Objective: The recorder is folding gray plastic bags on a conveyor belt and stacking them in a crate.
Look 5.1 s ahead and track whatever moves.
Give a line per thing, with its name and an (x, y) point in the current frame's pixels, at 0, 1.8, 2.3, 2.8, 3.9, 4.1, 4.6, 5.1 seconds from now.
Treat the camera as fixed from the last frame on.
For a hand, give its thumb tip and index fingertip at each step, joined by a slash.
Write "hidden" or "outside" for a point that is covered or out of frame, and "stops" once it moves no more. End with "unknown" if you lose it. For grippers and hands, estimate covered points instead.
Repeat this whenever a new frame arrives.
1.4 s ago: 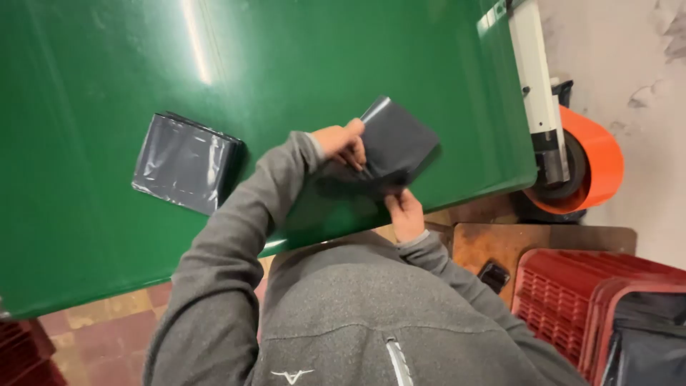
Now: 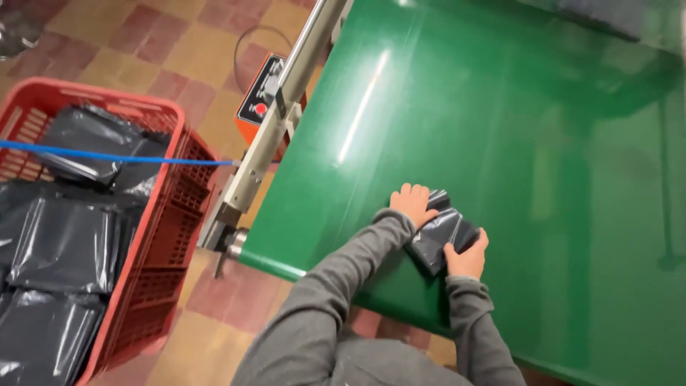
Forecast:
glossy gray plastic bag: hidden hidden hidden outside (393, 153) (393, 163) (399, 168) (441, 170)
left hand: (437, 214)/(425, 194) outside (485, 385)/(491, 360) (361, 293)/(359, 272) (386, 287)/(395, 243) (386, 299)/(398, 259) (391, 280)/(402, 268) (372, 206)/(378, 197)

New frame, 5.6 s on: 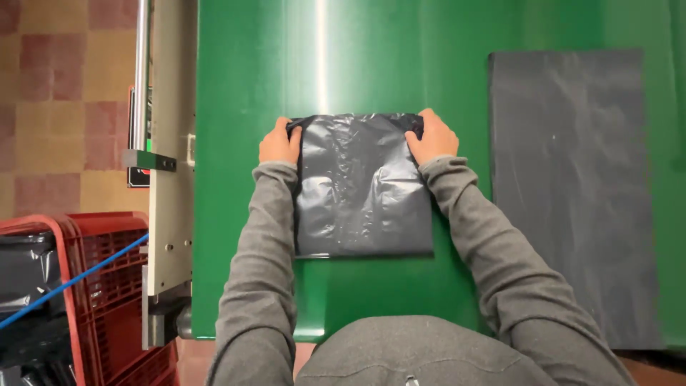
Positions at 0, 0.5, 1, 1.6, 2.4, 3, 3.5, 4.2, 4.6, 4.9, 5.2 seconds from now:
glossy gray plastic bag: (362, 186) (360, 183) (351, 230) (371, 260) (404, 242) (390, 245) stops
matte gray plastic bag: (573, 193) (573, 193) (573, 193) (573, 193) (573, 193) (573, 206) (541, 195) (524, 177) (528, 213) (541, 219) (540, 215)
left hand: (299, 126)/(289, 125) (371, 194)/(366, 167) (277, 191)/(300, 191) (346, 307)/(348, 298) (423, 281)/(418, 258) (527, 316)/(528, 307) (508, 170)/(509, 162) (542, 169)/(522, 151) (443, 181)/(456, 179) (509, 253)/(516, 236) (505, 249)/(508, 238)
right hand: (405, 132)/(417, 115) (393, 138)/(390, 126) (394, 266)/(387, 262) (356, 305)/(344, 287) (461, 336)/(477, 307) (571, 345)/(587, 314) (652, 178)/(658, 167) (576, 130)/(579, 119) (600, 256)/(603, 250) (589, 259)/(590, 251) (590, 252)/(591, 245)

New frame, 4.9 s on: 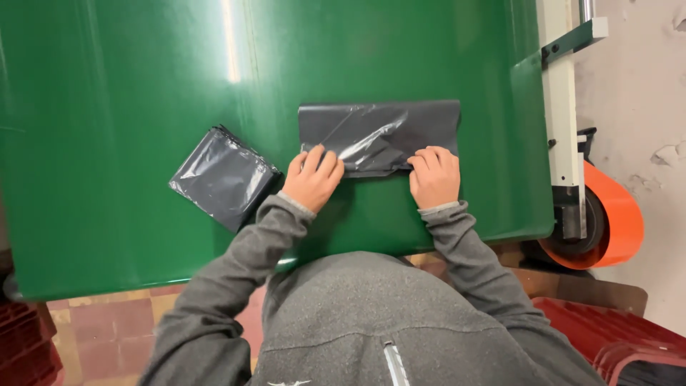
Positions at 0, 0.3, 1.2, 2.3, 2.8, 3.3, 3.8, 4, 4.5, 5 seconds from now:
matte gray plastic bag: (378, 137) (380, 134) (426, 156) (285, 150) (264, 226) (413, 352) outside outside hidden hidden
glossy gray plastic bag: hidden hidden hidden hidden hidden hidden hidden hidden (149, 168) (49, 195)
left hand: (333, 170)/(332, 150) (336, 168)/(336, 156) (406, 135)/(392, 121) (242, 144)/(226, 125) (246, 227)/(251, 209) outside (397, 385)/(412, 369) (402, 383)/(416, 368) (363, 365)/(369, 346) (199, 231)/(157, 198)
right hand: (414, 169)/(411, 160) (415, 162)/(412, 154) (437, 177)/(436, 173) (278, 171)/(302, 142) (246, 240)/(277, 197) outside outside outside outside (371, 302)/(373, 284)

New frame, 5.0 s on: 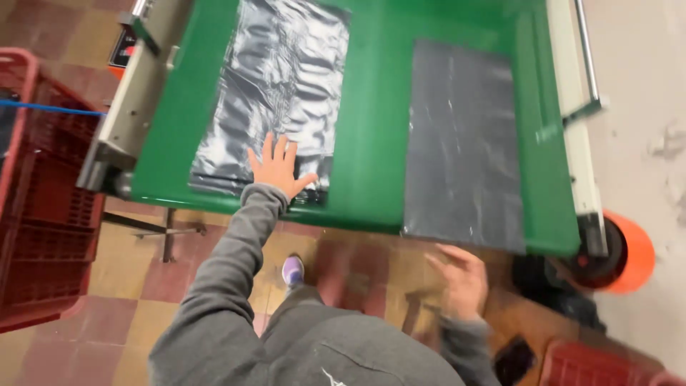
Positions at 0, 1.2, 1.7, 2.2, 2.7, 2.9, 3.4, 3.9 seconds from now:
glossy gray plastic bag: (277, 99) (293, 98) (316, 88) (310, 74) (299, 98) (302, 103) (339, 136) (346, 135)
left hand: (317, 183)/(296, 149) (240, 198)/(245, 190) (272, 52)/(265, 49) (278, 73)/(298, 77) (252, 111)/(241, 96) (261, 147)/(264, 129) (311, 120)/(312, 143) (333, 126)/(321, 116)
right hand: (454, 270)/(456, 256) (368, 205)/(368, 197) (359, 70)/(368, 57) (346, 70)/(345, 58) (345, 141)/(339, 131) (339, 146)/(333, 134) (336, 180)/(335, 177) (376, 187)/(380, 174)

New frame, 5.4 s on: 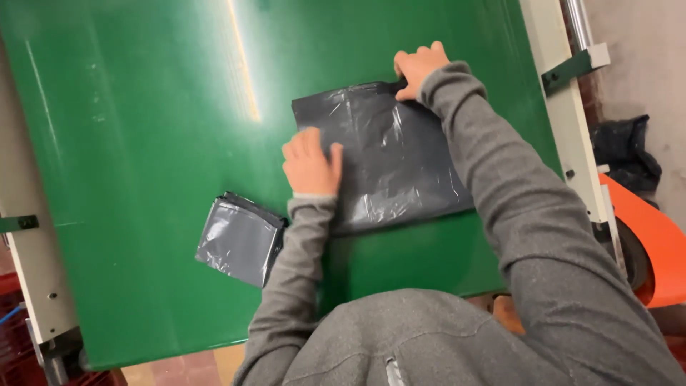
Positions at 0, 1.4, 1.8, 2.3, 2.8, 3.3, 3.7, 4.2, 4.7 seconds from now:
matte gray plastic bag: (384, 158) (430, 196) (459, 184) (291, 202) (301, 198) (272, 243) (389, 367) outside outside
left hand: (339, 150)/(317, 131) (394, 183)/(398, 198) (411, 204)/(397, 196) (226, 228)/(212, 219) (233, 211)/(224, 201) (244, 268)/(235, 256) outside outside outside
right hand: (398, 99)/(402, 74) (443, 236)/(441, 220) (455, 229)/(457, 215) (270, 250)/(280, 222) (279, 240)/(295, 217) (261, 299)/(278, 264) outside outside outside

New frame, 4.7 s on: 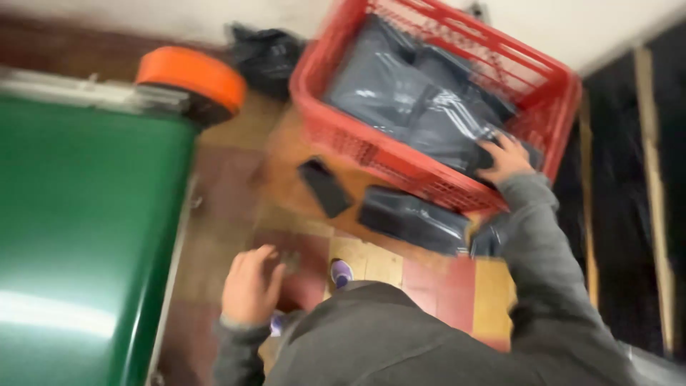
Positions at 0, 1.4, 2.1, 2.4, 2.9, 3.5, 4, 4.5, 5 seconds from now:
left hand: (280, 268)/(272, 249) outside outside outside outside outside outside outside outside
right hand: (480, 176)/(482, 142) outside outside outside outside outside outside outside (69, 378)/(76, 371)

